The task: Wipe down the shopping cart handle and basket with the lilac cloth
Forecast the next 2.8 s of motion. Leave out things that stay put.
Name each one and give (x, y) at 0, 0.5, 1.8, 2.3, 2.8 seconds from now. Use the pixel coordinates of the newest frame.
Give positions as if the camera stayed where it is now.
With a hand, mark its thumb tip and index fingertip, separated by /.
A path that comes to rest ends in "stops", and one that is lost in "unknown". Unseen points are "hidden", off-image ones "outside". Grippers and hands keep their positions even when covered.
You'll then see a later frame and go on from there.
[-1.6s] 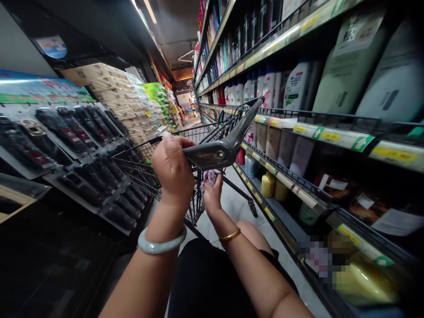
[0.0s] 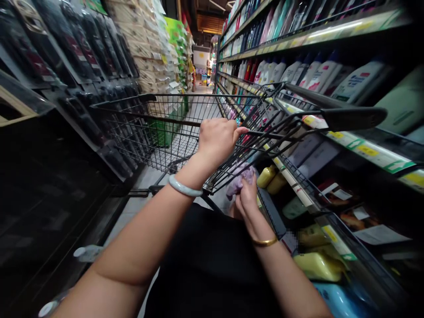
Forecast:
black wire shopping cart: (192, 141) (193, 141) (198, 140) stops
lilac cloth: (240, 182) (274, 168) hidden (261, 62) hidden
left hand: (250, 125)/(232, 134) (241, 127)/(228, 133) (268, 114)/(257, 120) (274, 116)/(268, 120) (261, 116)/(252, 113)
right hand: (242, 175)/(249, 167) (285, 170)/(287, 156) unknown

